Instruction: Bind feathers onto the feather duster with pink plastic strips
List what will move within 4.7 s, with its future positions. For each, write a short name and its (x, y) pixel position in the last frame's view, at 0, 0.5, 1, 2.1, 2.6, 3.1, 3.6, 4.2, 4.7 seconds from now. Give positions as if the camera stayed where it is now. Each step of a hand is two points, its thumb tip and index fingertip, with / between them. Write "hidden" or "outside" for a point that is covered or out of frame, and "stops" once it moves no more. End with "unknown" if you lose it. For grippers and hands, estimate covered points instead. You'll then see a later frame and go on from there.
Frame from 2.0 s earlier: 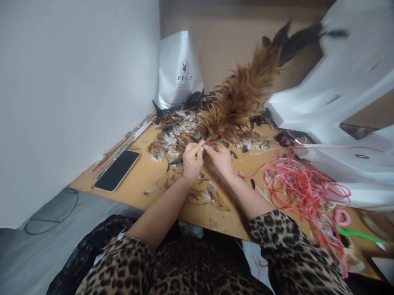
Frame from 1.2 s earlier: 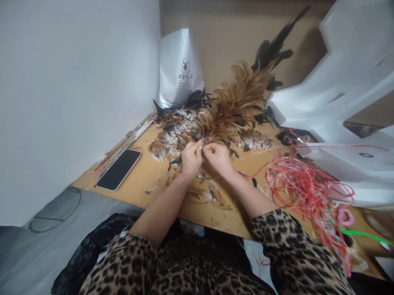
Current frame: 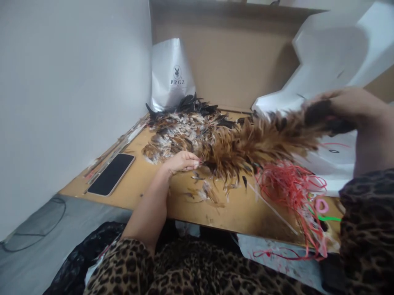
brown feather duster with black tip: (265, 139) (239, 83) (224, 96) (232, 112) (235, 90) (224, 85) (220, 95) (208, 94) (206, 97)
pink plastic strip: (202, 162) (209, 155) (197, 147) (240, 163) (243, 165) (248, 161) (252, 161) (217, 152) (219, 153)
left hand: (199, 164)/(198, 164) (198, 153)/(195, 156) (198, 148)/(196, 149) (196, 151)/(199, 148) (202, 149)/(200, 147) (207, 150)/(206, 150) (203, 147)/(202, 149) stops
right hand: (326, 91)/(326, 100) (269, 144)/(273, 143) (198, 149)/(198, 151) (198, 148)/(200, 153) (202, 146)/(202, 149) (206, 150)/(207, 153) (209, 147)/(209, 155) (230, 141)/(231, 141) (234, 136)/(238, 141)

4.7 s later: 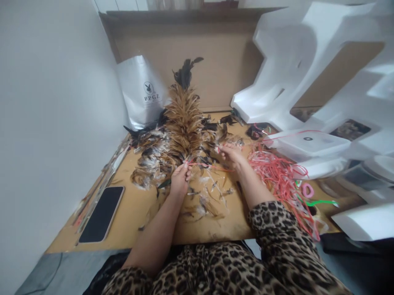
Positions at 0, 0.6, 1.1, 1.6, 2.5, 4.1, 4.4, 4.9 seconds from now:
brown feather duster with black tip: (183, 115) (192, 114) (198, 109) (201, 105) (201, 109) (220, 130) (220, 99) (205, 100)
pink plastic strip: (208, 167) (233, 167) (232, 170) (232, 169) (232, 167) (167, 142) (158, 139) (190, 165)
small brown and white feather: (217, 147) (191, 161) (192, 161) (193, 160) hidden hidden hidden hidden
left hand: (189, 164)/(189, 165) (189, 163)/(191, 167) (195, 167)/(194, 166) (192, 166)/(194, 167) (189, 166)/(189, 163) (196, 171)/(195, 168) (194, 169)/(192, 167) (190, 168)/(189, 167)
right hand: (218, 147)/(223, 150) (193, 164)/(197, 166) (193, 164)/(197, 164) (193, 165)/(196, 164) (191, 168)/(192, 172) (238, 75)/(226, 65) (211, 177)/(209, 175) (192, 167)/(194, 170)

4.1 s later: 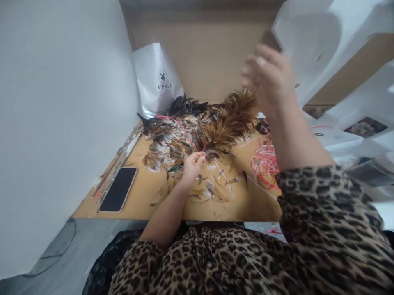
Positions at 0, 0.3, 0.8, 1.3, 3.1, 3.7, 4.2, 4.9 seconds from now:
brown feather duster with black tip: (233, 119) (237, 87) (222, 87) (225, 95) (194, 86) (200, 93) stops
pink plastic strip: (181, 128) (174, 123) (202, 150) (188, 141) (225, 150) (219, 150) (219, 149) (239, 162)
small brown and white feather: hidden hidden hidden hidden hidden hidden (234, 138) (205, 147)
left hand: (206, 157)/(205, 155) (206, 154)/(204, 153) (202, 152)/(200, 152) (201, 152)/(199, 151) (193, 147)/(193, 147) stops
right hand: (261, 59)/(250, 50) (223, 160)/(220, 160) (204, 153)/(204, 156) (200, 154)/(200, 156) (266, 148)/(271, 152) (235, 139)/(238, 140) (236, 138)/(238, 138) (204, 148)/(209, 151)

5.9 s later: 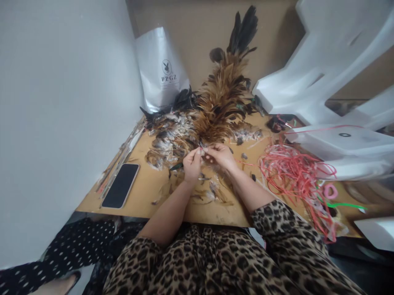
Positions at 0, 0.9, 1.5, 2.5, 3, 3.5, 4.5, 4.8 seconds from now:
brown feather duster with black tip: (224, 88) (236, 88) (232, 89) (247, 93) (233, 84) (227, 90) (259, 101) (249, 99)
pink plastic strip: (245, 163) (247, 163) (249, 164) (249, 164) (250, 164) (250, 163) (203, 155) (169, 93)
left hand: (200, 151)/(202, 149) (205, 152)/(205, 149) (203, 151)/(202, 150) (204, 154)/(204, 149) (208, 153)/(204, 149) (204, 153)/(207, 152) (204, 157)/(207, 157) (202, 153)/(203, 161)
right hand: (202, 149)/(206, 151) (205, 148)/(207, 151) (206, 150)/(206, 150) (204, 148)/(211, 156) (207, 150)/(208, 153) (204, 151)/(209, 159) (200, 156)/(206, 165) (226, 124)/(214, 113)

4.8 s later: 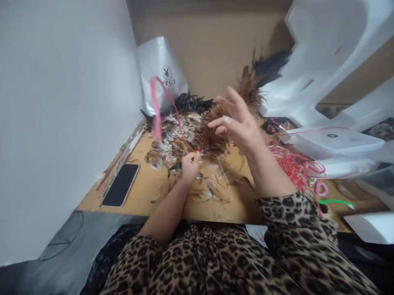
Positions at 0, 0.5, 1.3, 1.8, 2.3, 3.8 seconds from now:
brown feather duster with black tip: (243, 102) (279, 84) (225, 92) (228, 95) (249, 96) (207, 92)
pink plastic strip: (169, 97) (194, 146) (182, 151) (198, 147) (207, 149) (221, 151)
left hand: (200, 153)/(201, 161) (212, 158)/(212, 164) (204, 151)/(205, 156) (203, 152)/(204, 152) (207, 154)/(209, 152) (199, 149)/(199, 156)

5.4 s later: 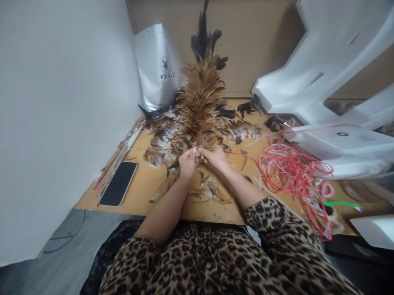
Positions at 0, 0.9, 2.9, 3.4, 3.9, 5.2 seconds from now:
brown feather duster with black tip: (202, 88) (214, 90) (219, 94) (253, 115) (278, 117) (238, 94)
pink plastic strip: (239, 154) (246, 157) (243, 164) (203, 154) (209, 142) (209, 152)
left hand: (197, 148)/(199, 154) (200, 148)/(202, 151) (200, 151)/(202, 154) (205, 158)/(209, 155) (213, 161)/(216, 157) (209, 153)/(207, 151)
right hand: (196, 148)/(202, 155) (205, 148)/(205, 147) (202, 153)/(203, 157) (207, 150)/(209, 153) (210, 124)/(209, 124) (210, 155)/(208, 159)

